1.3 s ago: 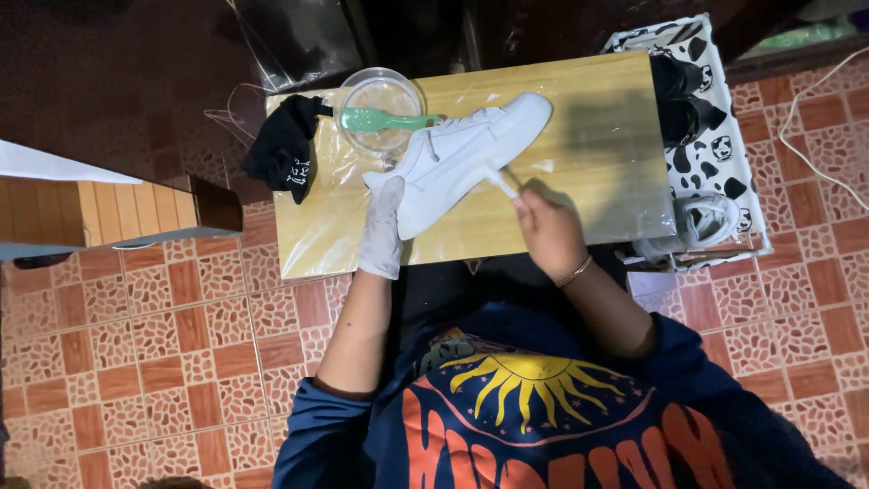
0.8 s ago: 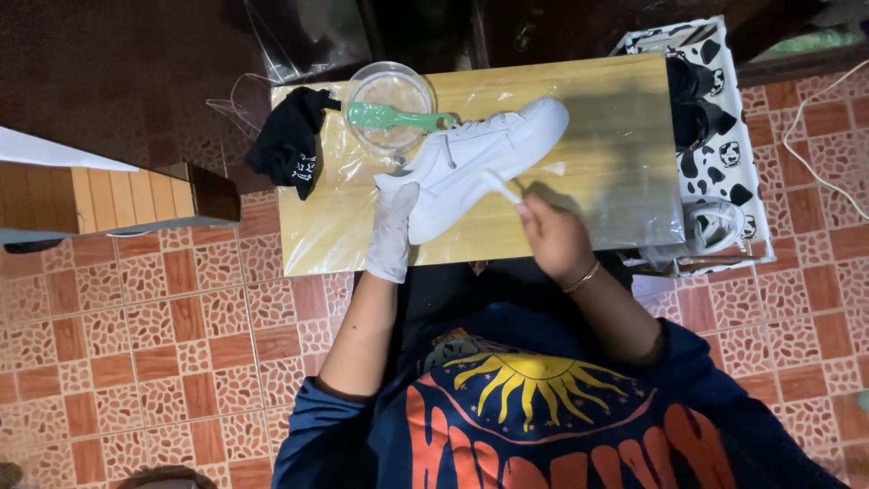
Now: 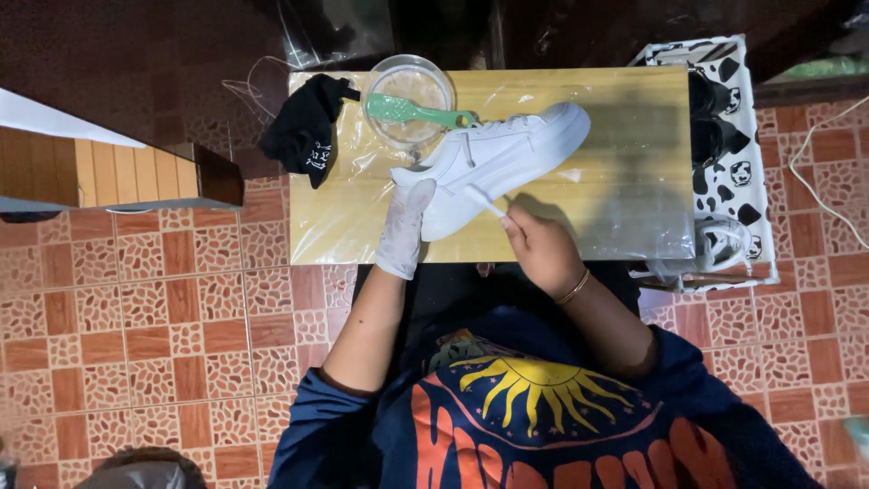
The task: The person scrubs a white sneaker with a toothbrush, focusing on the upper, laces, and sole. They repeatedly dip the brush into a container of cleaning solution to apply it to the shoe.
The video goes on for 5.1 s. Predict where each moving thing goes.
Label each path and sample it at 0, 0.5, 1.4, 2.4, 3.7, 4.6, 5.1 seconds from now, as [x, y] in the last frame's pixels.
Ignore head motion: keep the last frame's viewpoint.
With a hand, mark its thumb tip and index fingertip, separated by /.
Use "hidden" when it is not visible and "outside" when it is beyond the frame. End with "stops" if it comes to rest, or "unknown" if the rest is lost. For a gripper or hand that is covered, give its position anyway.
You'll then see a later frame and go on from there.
white toothbrush: [497, 212] [475, 223] [466, 242] [491, 207] [469, 224] [587, 162] [587, 160]
left hand: [433, 178]/[421, 155] [439, 174]/[419, 151] [443, 181]/[426, 152] [436, 176]/[420, 152] [434, 177]/[417, 154] [430, 177]/[416, 154] [453, 184]/[420, 167]
right hand: [500, 218]/[506, 226] [489, 224]/[501, 226] [475, 242]/[495, 235] [494, 221]/[507, 215] [480, 230]/[495, 222] [581, 181]/[580, 188] [600, 159]/[588, 180]

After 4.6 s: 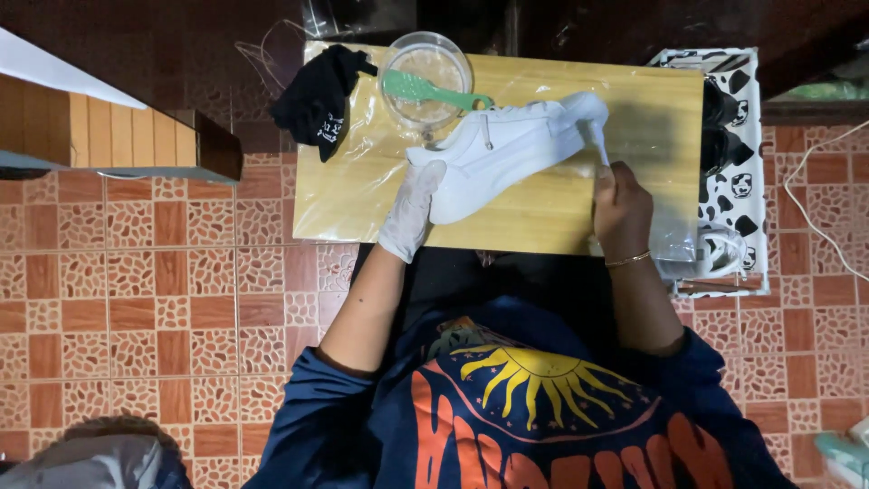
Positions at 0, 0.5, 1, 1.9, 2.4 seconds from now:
white sneaker: [504, 155] [502, 159] [553, 168] [549, 180] [545, 179]
white toothbrush: [604, 158] [604, 156] [624, 162] [609, 155] [617, 138]
left hand: [447, 159]/[432, 136] [471, 168]/[436, 149] [526, 219]/[545, 189] [515, 213]/[535, 215] [509, 221]/[532, 221]
right hand: [596, 176]/[594, 183] [617, 156]/[602, 176] [628, 174]/[615, 194] [603, 176]/[597, 183] [611, 157]/[606, 171]

